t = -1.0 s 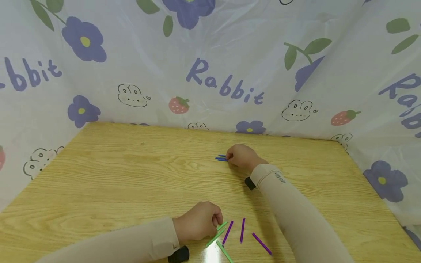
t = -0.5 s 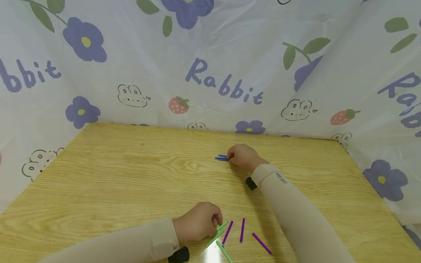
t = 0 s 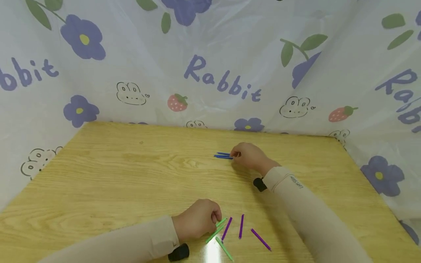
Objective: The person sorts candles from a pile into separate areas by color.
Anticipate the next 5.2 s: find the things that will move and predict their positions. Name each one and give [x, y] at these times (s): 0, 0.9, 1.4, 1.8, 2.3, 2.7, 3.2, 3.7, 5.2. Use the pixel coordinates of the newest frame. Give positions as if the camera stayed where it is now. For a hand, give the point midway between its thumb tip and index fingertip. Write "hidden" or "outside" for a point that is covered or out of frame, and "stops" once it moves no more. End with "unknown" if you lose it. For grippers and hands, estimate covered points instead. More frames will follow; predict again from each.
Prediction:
green candle: [221, 223] [221, 223] [221, 223] [221, 223] [221, 223] [221, 222] [220, 222] [220, 222] [209, 208]
left hand: [210, 224] [210, 224] [210, 224] [210, 224] [210, 224] [210, 224] [210, 224] [210, 223] [199, 210]
right hand: [226, 158] [233, 178] [233, 191] [234, 199] [233, 210] [230, 216] [226, 220] [222, 223] [214, 226]

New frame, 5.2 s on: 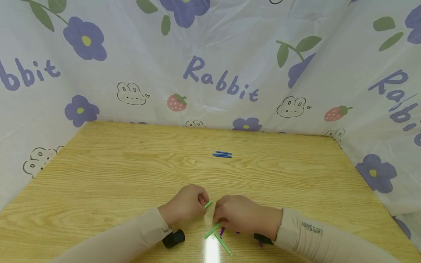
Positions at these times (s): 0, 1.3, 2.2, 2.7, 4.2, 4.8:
green candle: [208, 205] [180, 172] [172, 169] stops
left hand: [199, 206] [173, 175] [166, 171] stops

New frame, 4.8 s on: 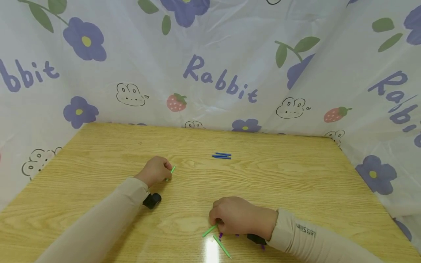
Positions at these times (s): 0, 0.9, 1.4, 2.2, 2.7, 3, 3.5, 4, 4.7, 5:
green candle: [210, 231] [211, 228] [212, 219] [215, 213] [216, 209] [215, 204] [213, 198] [209, 193] [198, 187] [193, 184]
left hand: [166, 174] [166, 173] [164, 172] [176, 176] [190, 192] [200, 207] [211, 226] [216, 238] [214, 242] [212, 244]
right hand: [212, 222] [211, 220] [213, 213] [216, 207] [218, 203] [217, 200] [214, 195] [208, 190] [199, 185] [195, 181]

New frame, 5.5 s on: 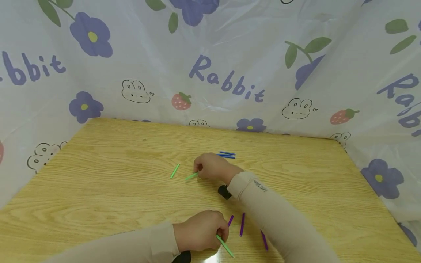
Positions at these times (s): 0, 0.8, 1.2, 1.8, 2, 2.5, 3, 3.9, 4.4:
green candle: [192, 176] [184, 173] stops
right hand: [193, 173] [185, 169] [182, 169] [180, 169] [180, 169] [180, 169] [183, 166] [201, 171] [213, 189]

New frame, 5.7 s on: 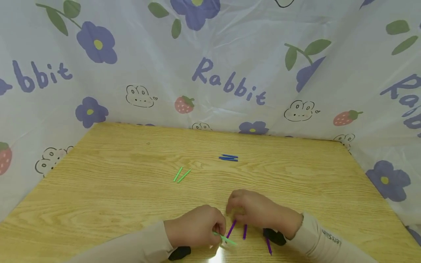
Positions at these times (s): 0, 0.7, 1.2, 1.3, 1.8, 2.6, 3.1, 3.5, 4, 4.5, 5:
green candle: [225, 239] [200, 186] [179, 166] [176, 166] [174, 165] [175, 169] stops
left hand: [214, 237] [190, 187] [170, 169] [168, 167] [164, 169] [165, 173] stops
right hand: [225, 214] [226, 220] [227, 223] [227, 224] [227, 224] [227, 223] [226, 223] [227, 223] stops

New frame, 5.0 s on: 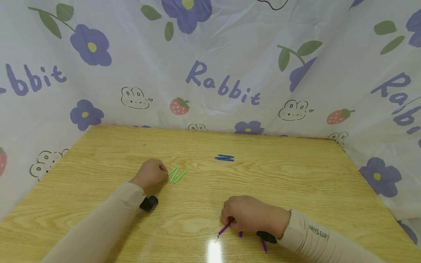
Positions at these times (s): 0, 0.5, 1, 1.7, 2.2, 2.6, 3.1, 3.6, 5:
purple candle: [225, 227] [226, 226] [226, 226] [231, 218] [237, 210] [242, 203] [247, 192] [249, 188] [269, 174]
left hand: [162, 175] [162, 172] [167, 170] [182, 180] [195, 192] [207, 200] [222, 209] [230, 214] [237, 219]
right hand: [226, 222] [226, 221] [226, 221] [227, 216] [232, 208] [239, 201] [245, 193] [247, 189] [266, 178]

